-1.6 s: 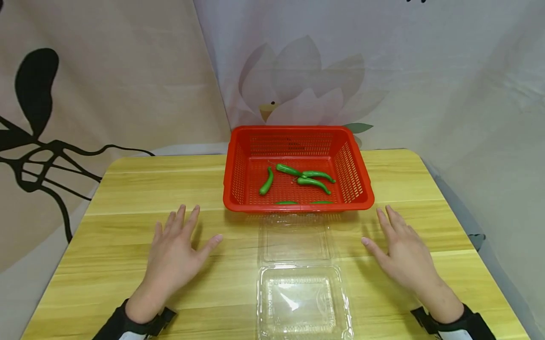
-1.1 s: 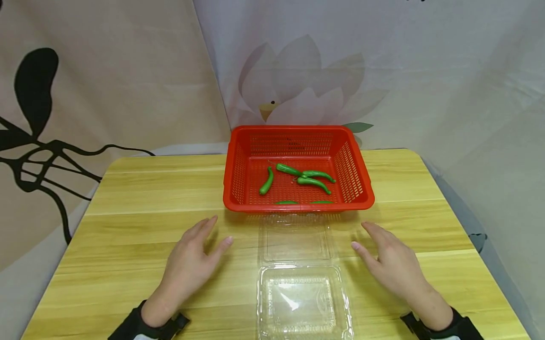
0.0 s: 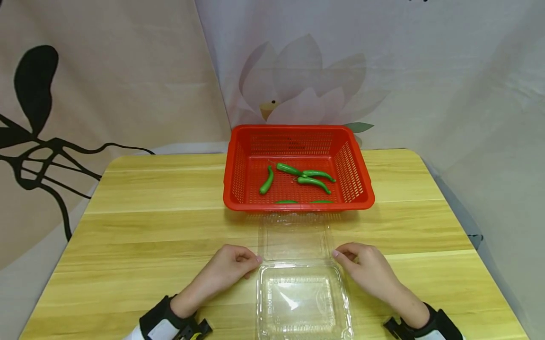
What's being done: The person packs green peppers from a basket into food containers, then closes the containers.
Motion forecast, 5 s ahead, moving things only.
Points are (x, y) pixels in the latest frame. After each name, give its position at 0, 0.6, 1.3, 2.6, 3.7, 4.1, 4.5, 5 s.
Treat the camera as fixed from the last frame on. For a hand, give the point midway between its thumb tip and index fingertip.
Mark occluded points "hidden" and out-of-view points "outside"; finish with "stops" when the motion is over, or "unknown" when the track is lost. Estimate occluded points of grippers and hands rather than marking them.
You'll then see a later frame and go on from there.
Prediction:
clear plastic clamshell container: (299, 274) (296, 278) (295, 281) (291, 277) (276, 264) (272, 261) stops
left hand: (258, 263) (258, 269) (256, 278) (253, 276) (244, 264) (240, 262) (237, 261) (236, 260)
right hand: (328, 253) (326, 262) (327, 269) (323, 264) (306, 243) (301, 241) (299, 237) (312, 226)

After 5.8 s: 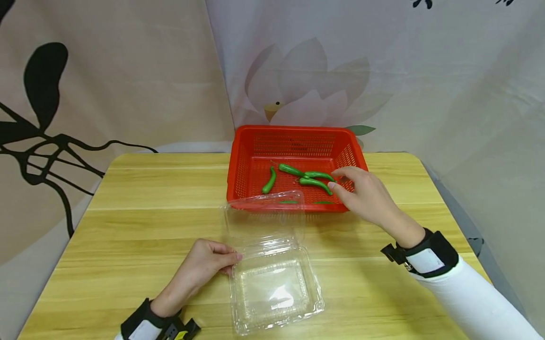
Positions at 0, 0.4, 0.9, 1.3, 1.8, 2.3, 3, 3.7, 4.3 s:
green pepper: (324, 202) (324, 202) (324, 202) (324, 202) (321, 202) (321, 202) (321, 188) (324, 174) (318, 185)
right hand: (327, 181) (322, 176) (318, 192) (319, 198) (319, 200) (318, 203) (315, 190) (317, 177) (311, 190)

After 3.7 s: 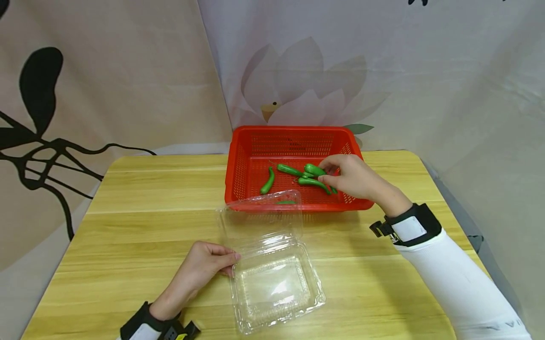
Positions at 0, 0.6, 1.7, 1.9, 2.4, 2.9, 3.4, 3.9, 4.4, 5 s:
green pepper: (321, 174) (315, 185) (283, 242) (278, 253) (272, 271) (270, 274) (269, 275) (274, 273) stops
right hand: (315, 176) (309, 190) (279, 245) (274, 256) (271, 274) (273, 276) (273, 276) (269, 272) (269, 231) (282, 178)

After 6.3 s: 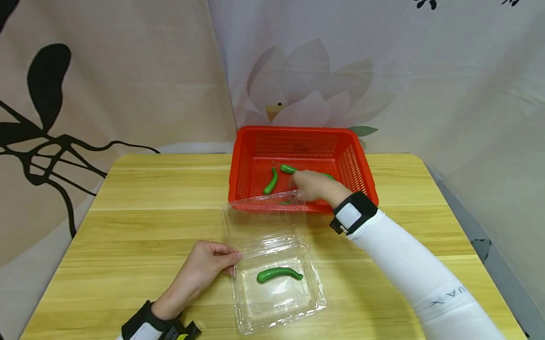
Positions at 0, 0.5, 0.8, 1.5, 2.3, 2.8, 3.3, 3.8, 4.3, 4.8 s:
green pepper: (290, 203) (288, 203) (288, 203) (291, 194) (299, 176) (300, 165) (299, 167) (290, 198) (281, 236) (276, 264)
right hand: (288, 198) (287, 199) (289, 197) (292, 195) (296, 182) (297, 171) (298, 174) (292, 205) (282, 241) (281, 269)

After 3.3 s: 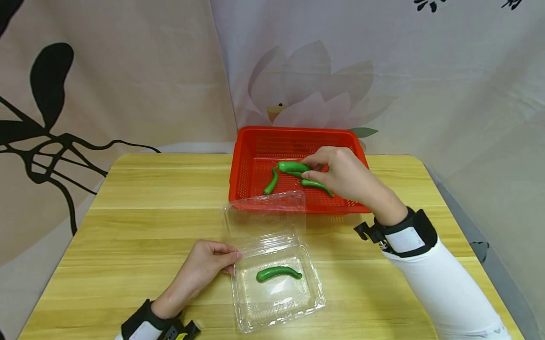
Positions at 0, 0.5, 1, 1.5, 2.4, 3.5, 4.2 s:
green pepper: (300, 167) (291, 198) (281, 236) (276, 264) (274, 269) (273, 265) (281, 265)
right hand: (299, 175) (292, 205) (282, 240) (281, 269) (285, 279) (280, 276) (270, 257)

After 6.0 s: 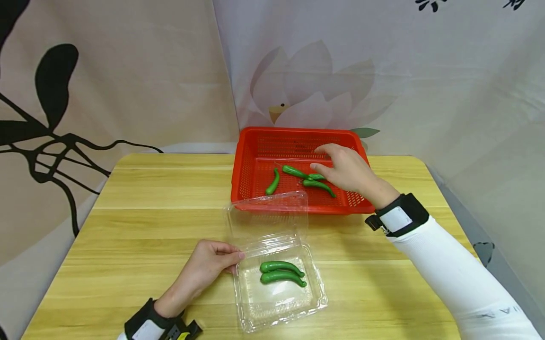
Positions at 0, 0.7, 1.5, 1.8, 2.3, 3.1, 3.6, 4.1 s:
pair of green peppers: (319, 181) (319, 181) (318, 179) (318, 180) (317, 179) (320, 176) (326, 165) (327, 163)
right hand: (311, 160) (311, 175) (321, 188) (318, 189) (316, 187) (321, 180) (329, 171) (328, 170)

